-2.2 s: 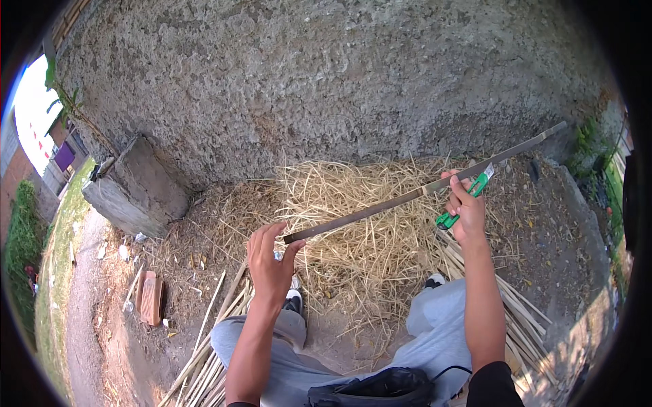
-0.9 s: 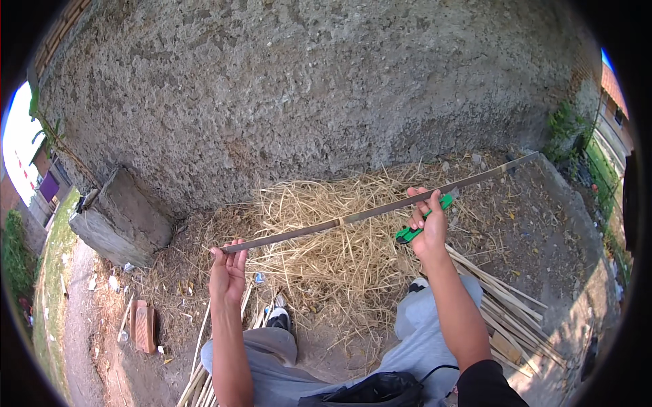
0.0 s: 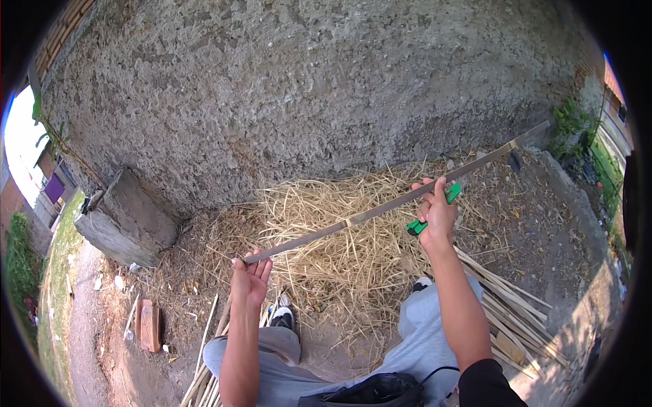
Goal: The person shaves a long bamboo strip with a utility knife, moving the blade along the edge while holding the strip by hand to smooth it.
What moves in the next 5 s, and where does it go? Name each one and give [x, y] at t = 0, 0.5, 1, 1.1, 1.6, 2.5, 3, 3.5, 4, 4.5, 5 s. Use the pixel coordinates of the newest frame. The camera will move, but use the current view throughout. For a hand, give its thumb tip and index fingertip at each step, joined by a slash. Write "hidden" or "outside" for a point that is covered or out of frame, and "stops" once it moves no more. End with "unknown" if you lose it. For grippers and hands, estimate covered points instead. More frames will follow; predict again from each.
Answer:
long bamboo strip: [392, 205] [409, 206] [410, 202] [409, 203] [397, 213] [382, 194] [342, 239] [338, 247] [380, 279] [372, 269] [331, 236]
green utility knife: [435, 209] [455, 202] [443, 204] [442, 206] [440, 207] [414, 209] [357, 266] [362, 250] [426, 214] [425, 207] [360, 271]
left hand: [230, 257]/[249, 254] [218, 254]/[206, 250] [272, 263]/[264, 255] [280, 266]/[278, 262] [314, 267]/[310, 260] [335, 284]/[345, 301] [331, 289]/[338, 308] [325, 303]/[327, 327] [322, 365]/[321, 382] [289, 371]/[285, 388] [317, 300]/[321, 324]
right hand: [442, 178]/[426, 182] [459, 175]/[446, 179] [446, 177]/[433, 182] [445, 178]/[432, 183] [442, 179]/[429, 184] [395, 203]/[392, 199] [360, 266]/[364, 269] [367, 246]/[368, 250] [428, 219]/[428, 222] [423, 213]/[424, 216] [362, 271]/[362, 270]

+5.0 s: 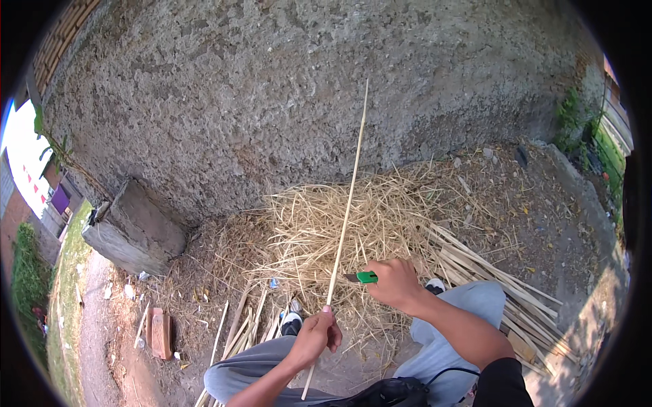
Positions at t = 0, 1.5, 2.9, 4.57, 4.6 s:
long bamboo strip: [341, 242] outside [364, 219] [354, 253] [348, 254]
green utility knife: [371, 277] [418, 229] [403, 211] [387, 236] [381, 247]
left hand: [328, 308]/[333, 331] [353, 394]/[354, 386] [334, 294]/[346, 303] [332, 315]/[334, 334] [329, 312]/[332, 331]
right hand: [373, 277]/[373, 276] [417, 234]/[422, 232] [378, 212]/[378, 212] [397, 237]/[394, 235] [390, 250]/[388, 247]

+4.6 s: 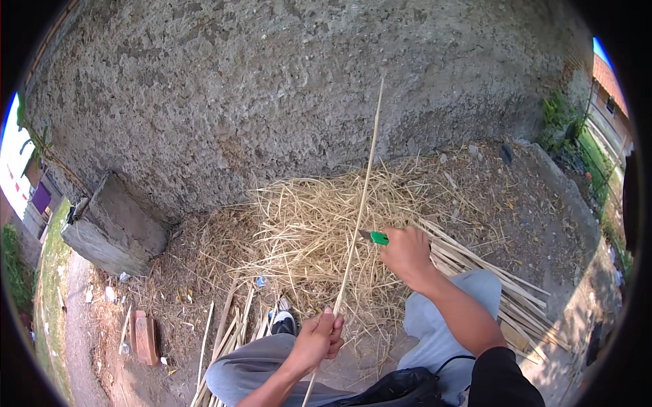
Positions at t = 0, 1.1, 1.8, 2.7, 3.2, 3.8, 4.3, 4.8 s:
long bamboo strip: [352, 247] [364, 260] [342, 289] [316, 273] [340, 272] [349, 284] [354, 269] [361, 246]
green utility knife: [383, 239] [392, 216] [383, 230] [394, 224] [403, 218] [416, 214] [387, 251] [392, 231]
left hand: [334, 309]/[339, 329] [334, 368]/[334, 356] outside outside outside outside outside [298, 393]/[297, 382]
right hand: [392, 242]/[389, 240] [399, 216]/[397, 218] [385, 227]/[385, 231] [369, 226]/[370, 219] [374, 216]/[375, 212] [405, 196]/[401, 197] [366, 235]/[359, 241] [372, 210]/[368, 217]

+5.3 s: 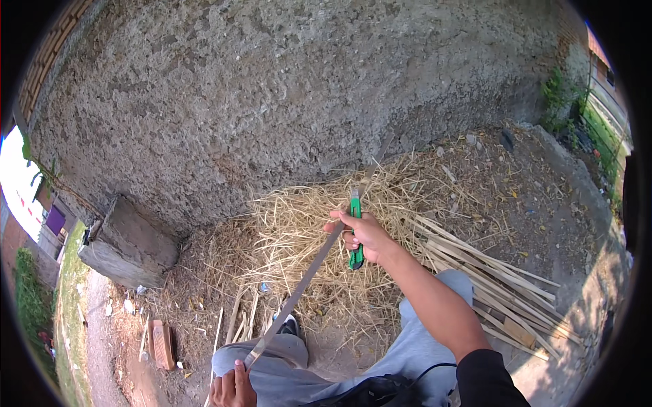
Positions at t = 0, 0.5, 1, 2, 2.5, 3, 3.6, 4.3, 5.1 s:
long bamboo strip: [311, 273] [305, 265] [327, 246] [320, 255] [320, 259] [318, 262] [334, 269] [323, 267] [314, 262]
green utility knife: [356, 228] [339, 235] [357, 218] [341, 270] [339, 272] [344, 264] [381, 224] [350, 250] [317, 282]
left hand: [240, 375]/[238, 366] [230, 391]/[231, 380] [274, 363]/[277, 362] [315, 289]/[324, 297] [317, 289]/[326, 296] [315, 293]/[318, 302] [313, 318]/[319, 329] [309, 308]/[320, 314] [293, 310]/[301, 329]
right hand: [340, 214]/[329, 213] [330, 214]/[317, 212] [340, 200]/[336, 205] [340, 271]/[347, 272] [338, 269]/[345, 271] [345, 259]/[348, 260] [379, 231]/[385, 229] [328, 256]/[329, 257] [316, 289]/[319, 278]

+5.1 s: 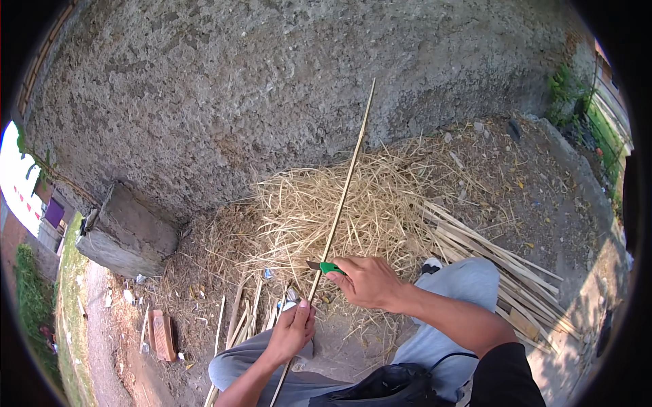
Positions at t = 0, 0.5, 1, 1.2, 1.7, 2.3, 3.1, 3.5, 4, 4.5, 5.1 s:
long bamboo strip: [328, 247] [334, 260] [324, 257] [320, 258] [329, 281] [341, 288] [358, 272] [359, 276] [342, 284] [335, 282] [331, 284]
green utility knife: [332, 269] [352, 259] [339, 270] [337, 268] [361, 232] [393, 228] [404, 218] [406, 218] [386, 230] [360, 261] [357, 263]
left hand: [305, 300]/[314, 321] [299, 338]/[304, 355] [297, 344]/[304, 361] [296, 348]/[304, 364] [286, 387]/[293, 399] [271, 406]/outside [348, 326]/[332, 306] [351, 313]/[345, 304] [339, 302]/[347, 314] [330, 286]/[344, 301] [329, 283]/[336, 302]
right hand: [331, 277]/[334, 264] [346, 262]/[346, 250] [338, 278]/[337, 259] [336, 274]/[337, 257] [355, 235]/[356, 225] [379, 207]/[375, 219] [383, 206]/[382, 209] [385, 205]/[387, 209] [371, 231]/[376, 238] [361, 262]/[365, 261] [360, 260]/[363, 265]

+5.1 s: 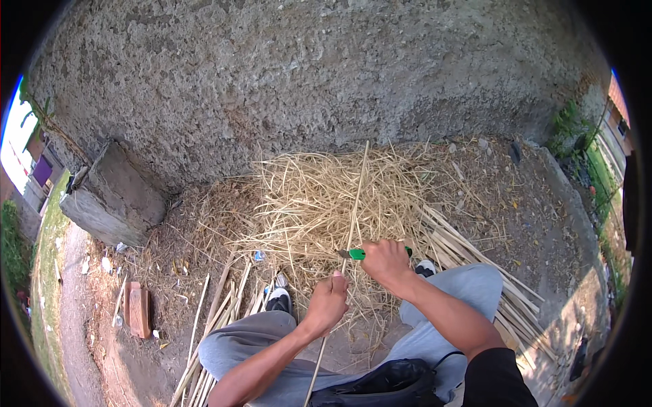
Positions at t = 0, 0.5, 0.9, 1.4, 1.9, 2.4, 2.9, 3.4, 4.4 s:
long bamboo strip: [341, 271] [335, 273] [333, 278] [329, 282] [332, 282] [327, 284] [340, 277] [344, 271] [355, 275]
green utility knife: [367, 253] [365, 237] [362, 240] [362, 239] [365, 237] [399, 216] [369, 236] [375, 234] [391, 226]
left hand: [339, 270]/[344, 290] [331, 276]/[336, 296] [330, 279]/[336, 299] [328, 283]/[325, 301] [331, 281]/[333, 301] [317, 296]/[320, 320] [330, 288]/[331, 309] [339, 289]/[341, 304] [347, 308]/[346, 323]
right hand: [370, 250]/[372, 256] [365, 237]/[366, 242] [362, 240]/[365, 245] [361, 238]/[363, 243] [368, 238]/[369, 245] [400, 223]/[403, 224] [371, 240]/[371, 240] [381, 237]/[380, 237] [394, 223]/[394, 227]

